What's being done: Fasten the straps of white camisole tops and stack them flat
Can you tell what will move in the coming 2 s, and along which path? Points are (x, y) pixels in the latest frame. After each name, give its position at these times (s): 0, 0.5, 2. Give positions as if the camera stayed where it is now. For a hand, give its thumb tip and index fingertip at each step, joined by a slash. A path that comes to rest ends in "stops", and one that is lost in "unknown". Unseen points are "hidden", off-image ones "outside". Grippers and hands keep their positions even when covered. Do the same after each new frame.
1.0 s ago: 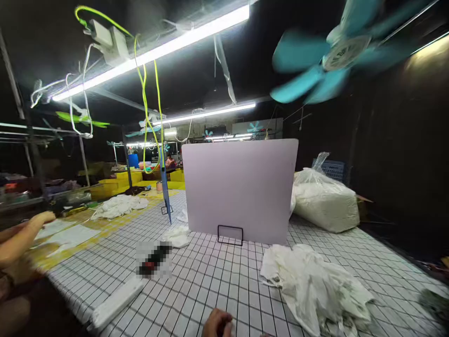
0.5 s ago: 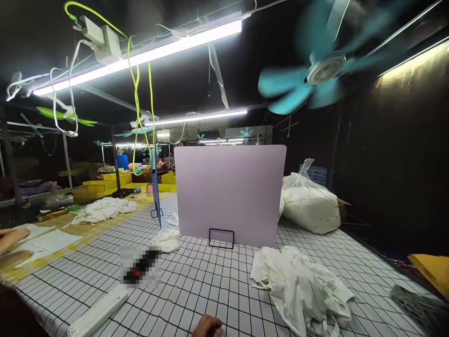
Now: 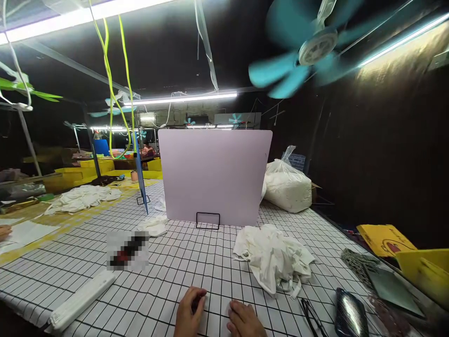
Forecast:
black eyeglasses: (312, 318) (312, 318) (268, 317)
left hand: (205, 292)/(207, 293) (205, 292)/(207, 294) (253, 307)/(257, 312)
right hand: (232, 316)/(226, 311) (232, 321)/(224, 311) (283, 326)/(280, 330)

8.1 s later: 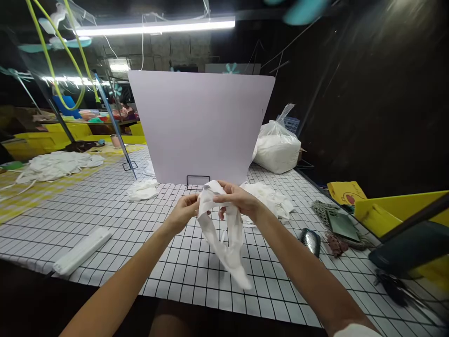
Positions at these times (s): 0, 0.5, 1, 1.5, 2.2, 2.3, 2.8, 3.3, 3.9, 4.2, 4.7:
white camisole top: (223, 225) (210, 208) (228, 220) (225, 200) (218, 149) (216, 135) (212, 148) (199, 168) (208, 250) (207, 251) (209, 255)
left hand: (207, 199)/(210, 201) (188, 204)/(190, 200) (222, 204)/(223, 193) (204, 184)/(204, 191) (165, 128)/(162, 136) (164, 106)/(162, 116) (176, 144)/(171, 147) (174, 166)/(168, 167) (175, 265)/(182, 258) (182, 268)/(188, 260) (173, 260)/(173, 267)
right hand: (212, 199)/(208, 191) (239, 187)/(233, 188) (225, 186)/(215, 183) (239, 168)/(244, 179) (236, 111)/(241, 116) (231, 88)/(236, 95) (227, 123)/(231, 126) (225, 157)/(229, 158) (242, 226)/(234, 216) (258, 216)/(254, 212) (246, 278)/(247, 284)

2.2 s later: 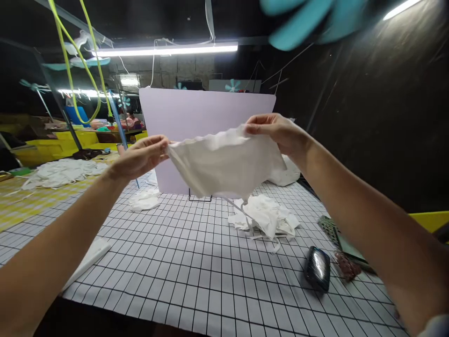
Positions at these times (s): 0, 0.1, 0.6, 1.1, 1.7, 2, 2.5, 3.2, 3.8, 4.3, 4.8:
white camisole top: (223, 164) (221, 150) (216, 161) (203, 180) (210, 267) (209, 268) (211, 272) (212, 279) (209, 277) (209, 277) (213, 281)
left hand: (173, 143)/(169, 150) (173, 122)/(171, 132) (182, 157)/(176, 159) (178, 177)/(172, 177) (175, 283)/(183, 275) (181, 287)/(188, 278) (172, 277)/(173, 285) (210, 225)/(211, 228) (213, 225)/(213, 229) (208, 228)/(212, 230) (235, 234)/(234, 238)
right hand: (241, 129)/(246, 133) (236, 108)/(241, 114) (232, 138)/(236, 141) (228, 169)/(233, 170) (246, 241)/(237, 230) (262, 231)/(257, 226) (251, 301)/(251, 308) (274, 219)/(268, 222) (235, 223)/(229, 221) (251, 234)/(244, 235) (242, 235)/(234, 234)

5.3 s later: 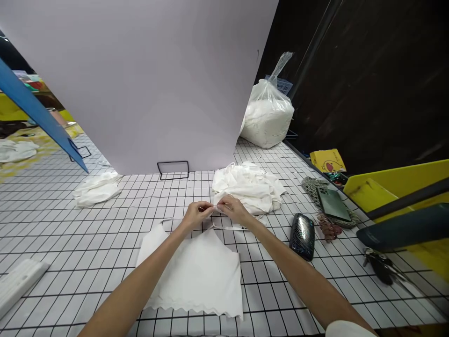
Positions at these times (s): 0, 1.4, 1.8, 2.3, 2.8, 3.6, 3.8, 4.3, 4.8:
white camisole top: (195, 273) (191, 273) (192, 268) (189, 268) (184, 272) (182, 278) (182, 277) (181, 276) (191, 271)
left hand: (217, 208)/(216, 210) (161, 208)/(161, 208) (161, 215)/(160, 218) (159, 215)/(158, 218) (163, 203)/(168, 208) (160, 216)/(169, 221) (164, 225)/(167, 227) (162, 223)/(164, 226) (175, 247)/(173, 244)
right hand: (217, 205)/(217, 209) (172, 186)/(171, 189) (162, 217)/(162, 219) (183, 198)/(189, 198) (165, 226)/(167, 228) (157, 218)/(168, 220) (161, 216)/(171, 216) (161, 224)/(165, 227) (178, 232)/(179, 236)

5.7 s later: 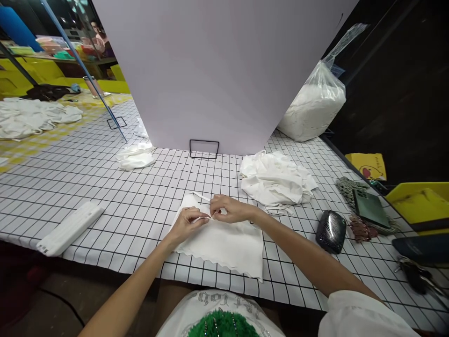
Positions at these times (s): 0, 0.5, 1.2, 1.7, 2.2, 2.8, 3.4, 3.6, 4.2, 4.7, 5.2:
white camisole top: (220, 241) (220, 241) (220, 241) (220, 242) (213, 237) (202, 232) (200, 226) stops
left hand: (209, 219)/(210, 221) (209, 220)/(209, 223) (208, 220)/(209, 222) (207, 219)/(204, 225) (192, 212)/(186, 217) (181, 202)/(171, 207) (235, 209)/(237, 214) (244, 202)/(247, 211) (244, 208)/(243, 212) stops
right hand: (215, 216)/(215, 221) (214, 216)/(214, 221) (212, 216)/(214, 222) (206, 213)/(207, 219) (196, 172)/(197, 179) (238, 228)/(239, 227) (247, 198)/(245, 202) (251, 204)/(255, 210) (243, 213)/(245, 217) (255, 209)/(248, 207) (254, 206)/(254, 215)

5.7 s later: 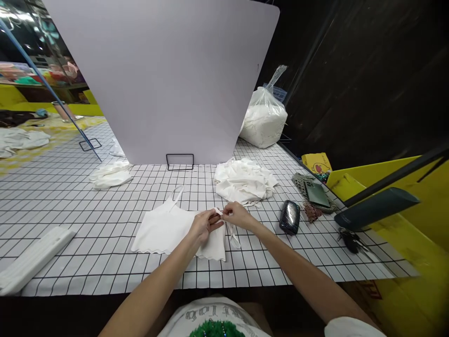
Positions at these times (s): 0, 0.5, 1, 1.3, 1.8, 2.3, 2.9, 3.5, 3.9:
left hand: (217, 208)/(216, 211) (212, 206)/(217, 209) (221, 217)/(220, 218) (217, 213)/(214, 214) (197, 225)/(194, 220) (194, 222)/(193, 222) stops
right hand: (221, 216)/(222, 220) (237, 230)/(236, 233) (223, 203)/(222, 208) (217, 210)/(212, 204) (208, 212)/(208, 215) (202, 214)/(202, 216) (198, 217)/(198, 220) stops

